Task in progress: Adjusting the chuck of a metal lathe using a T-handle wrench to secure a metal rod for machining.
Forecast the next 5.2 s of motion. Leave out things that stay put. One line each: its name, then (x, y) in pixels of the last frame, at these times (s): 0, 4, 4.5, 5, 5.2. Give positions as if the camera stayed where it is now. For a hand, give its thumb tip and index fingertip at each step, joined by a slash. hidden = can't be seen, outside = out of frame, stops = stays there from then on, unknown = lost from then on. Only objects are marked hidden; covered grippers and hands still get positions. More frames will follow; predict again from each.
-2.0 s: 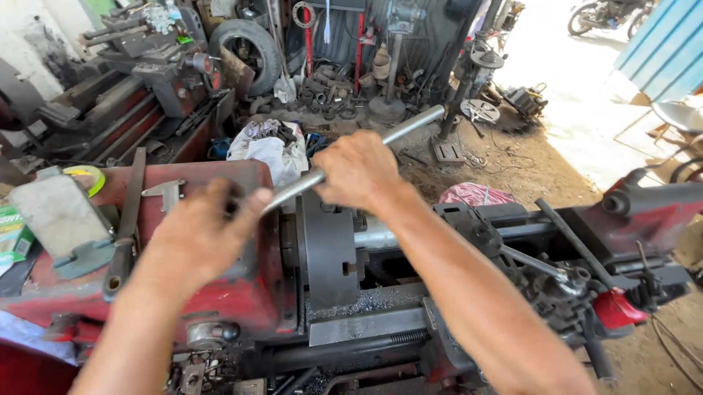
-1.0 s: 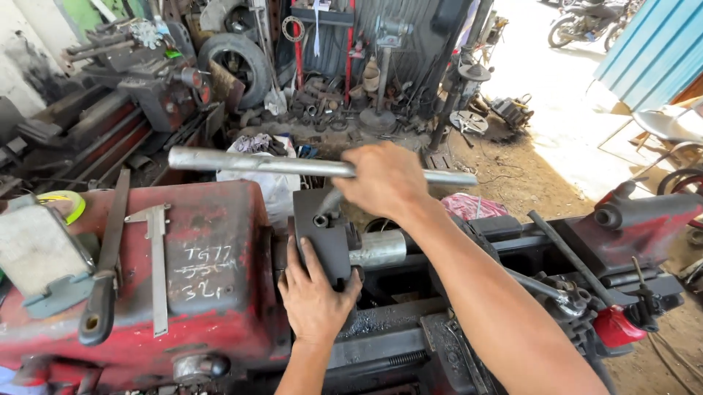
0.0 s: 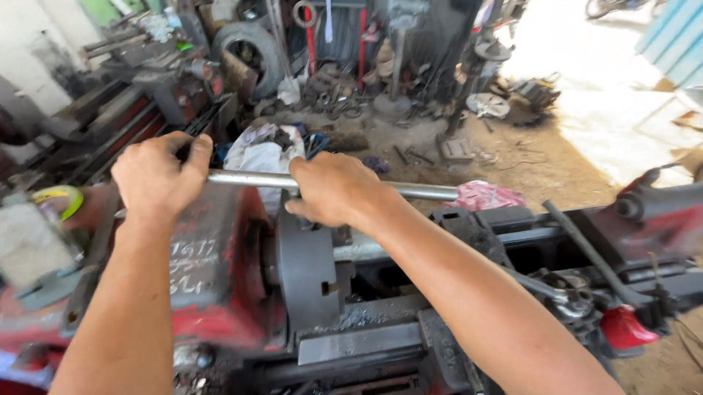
steel T-handle chuck wrench: (308, 183) hidden hidden (521, 376) (478, 253)
left hand: (202, 139)/(195, 155) (329, 364)/(295, 340) (293, 283)/(267, 268) (341, 260)/(286, 238) (343, 272)/(287, 246)

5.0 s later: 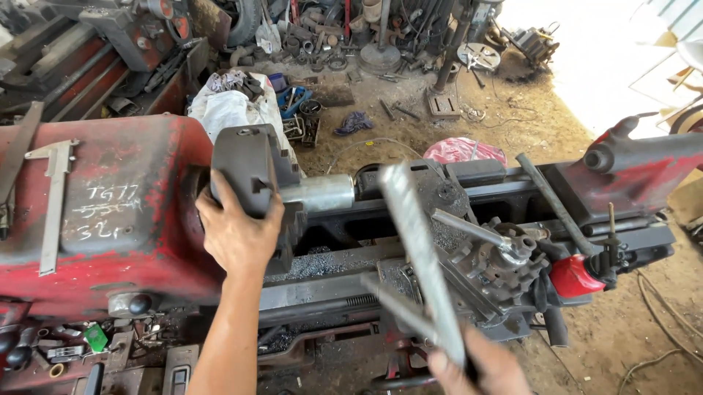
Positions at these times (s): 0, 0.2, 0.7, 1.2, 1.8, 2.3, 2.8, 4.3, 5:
steel T-handle chuck wrench: (439, 307) (394, 177) (210, 82) (185, 89) (178, 99) (202, 102) (224, 143) (201, 274) (214, 72)
round dark gray lathe chuck: (254, 199) (247, 194) (239, 188) (200, 203) (200, 203) (200, 203) (200, 203) (200, 203) (211, 180)
left hand: (277, 196)/(212, 171) (280, 209)/(215, 179) (282, 236)/(225, 213) (121, 31)/(106, 11) (97, 116)/(52, 120) (91, 30)/(97, 38) (162, 19)/(179, 33) outside/(33, 15) (266, 202)/(208, 163)
right hand: (429, 362)/(423, 315) (358, 190)/(389, 216) (209, 96)/(237, 102) (188, 120)/(207, 107) (175, 119)/(210, 123) (148, 122)/(182, 127) (198, 193)/(225, 188) (195, 285)/(212, 225) (227, 84)/(239, 81)

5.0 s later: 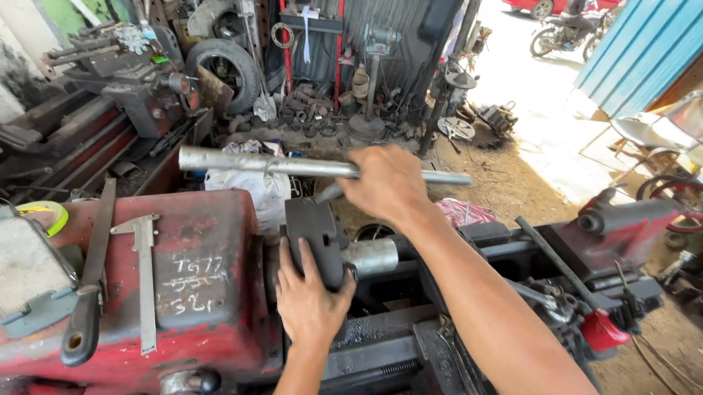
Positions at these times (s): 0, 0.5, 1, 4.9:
steel T-handle chuck wrench: (330, 169) (305, 176) (314, 164) hidden
round dark gray lathe chuck: (316, 256) (320, 263) (335, 270) (340, 266)
left hand: (349, 273)/(301, 240) (356, 308)/(305, 280) (266, 203)/(237, 218) (349, 256)/(314, 233)
right hand: (342, 179)/(346, 175) (306, 185)/(322, 185) (298, 185)/(311, 180) unknown

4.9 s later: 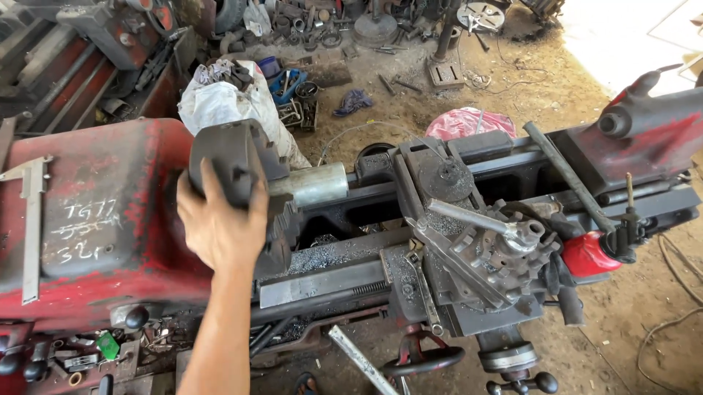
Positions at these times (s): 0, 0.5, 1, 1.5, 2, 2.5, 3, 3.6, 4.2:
steel T-handle chuck wrench: hidden hidden (423, 349) (214, 73) (181, 74) (187, 67) (166, 68) (188, 77) (189, 252)
left hand: (260, 185)/(204, 160) (278, 326)/(248, 305) (219, 174)/(199, 193) (234, 220)/(218, 233) (55, 112)/(33, 106) (112, 26)/(112, 59) (97, 20)/(94, 65) (73, 40)/(73, 67) outside

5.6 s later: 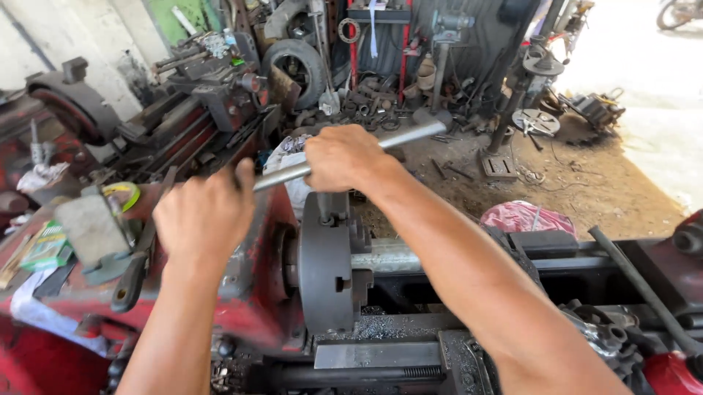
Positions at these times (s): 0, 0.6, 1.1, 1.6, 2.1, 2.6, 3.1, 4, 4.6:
steel T-handle chuck wrench: (324, 165) (319, 171) (307, 178) (310, 213) (284, 249) outside (438, 260) (306, 191) (323, 193)
left hand: (241, 169)/(220, 198) (241, 149)/(246, 148) (224, 106)/(230, 127) (273, 113)/(264, 125) unknown
right hand: (311, 178)/(330, 178) (387, 187)/(404, 181) (388, 214)/(400, 212) (370, 301)/(393, 309) (273, 260)/(294, 258) outside (420, 269)/(446, 289) (277, 218)/(305, 211) (365, 239)/(385, 236)

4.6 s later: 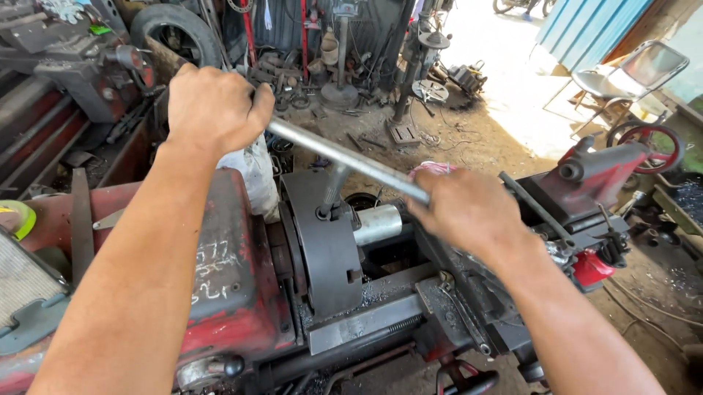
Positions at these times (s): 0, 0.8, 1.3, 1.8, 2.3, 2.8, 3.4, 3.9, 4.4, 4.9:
steel T-handle chuck wrench: (345, 159) (342, 166) (321, 172) (316, 174) (322, 179) (325, 177) (316, 181) (321, 200) (414, 374) (332, 137)
round dark gray lathe chuck: (324, 245) (324, 245) (324, 245) (324, 245) (324, 245) (324, 245) (324, 245) (324, 245) (324, 245) (321, 228)
left hand: (264, 86)/(229, 120) (255, 143)/(199, 190) (226, 209)/(197, 202) (249, 254)/(223, 273) (222, 222)/(200, 218) (223, 222)/(199, 215) (248, 234)/(215, 227) (232, 251)/(192, 219) (253, 145)/(240, 136) (360, 255)/(307, 234)
right hand: (405, 198)/(421, 192) (409, 161)/(418, 165) (403, 144)/(422, 160) (382, 126)/(387, 128) (412, 164)/(412, 148) (329, 206)/(344, 177) (307, 198)/(330, 187) (318, 214)/(324, 198) (394, 389)/(404, 362) (337, 148)/(352, 151)

